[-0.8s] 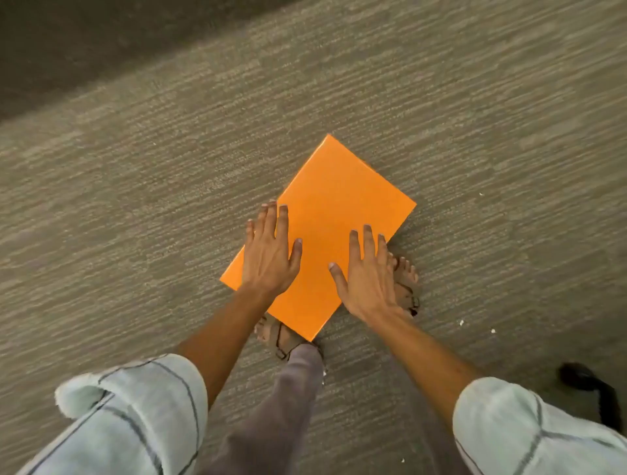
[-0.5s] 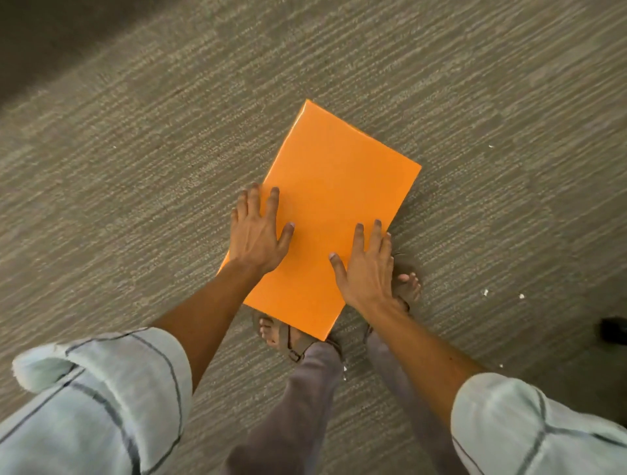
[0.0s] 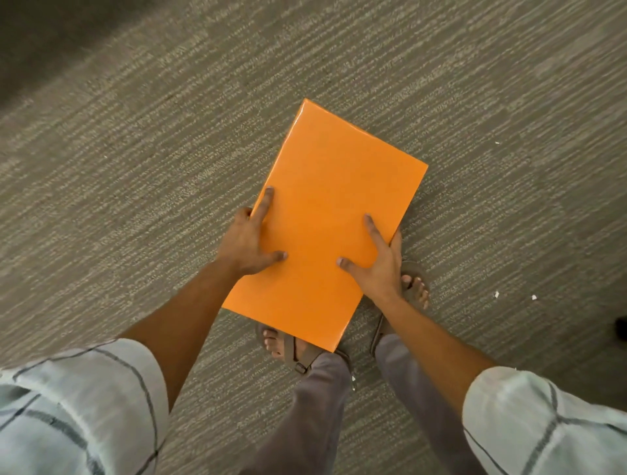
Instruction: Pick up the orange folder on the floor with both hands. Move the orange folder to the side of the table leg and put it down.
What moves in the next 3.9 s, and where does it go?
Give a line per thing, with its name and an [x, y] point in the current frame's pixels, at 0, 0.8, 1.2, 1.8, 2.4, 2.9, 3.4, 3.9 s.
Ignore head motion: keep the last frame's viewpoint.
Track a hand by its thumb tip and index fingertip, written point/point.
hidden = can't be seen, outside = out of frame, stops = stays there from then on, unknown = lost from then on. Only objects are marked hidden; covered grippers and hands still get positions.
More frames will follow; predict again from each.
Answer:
orange box-shaped folder: [322, 224] outside outside outside outside outside outside outside
left hand: [289, 257]/[267, 188] outside outside outside outside outside outside outside
right hand: [338, 256]/[368, 216] outside outside outside outside outside outside outside

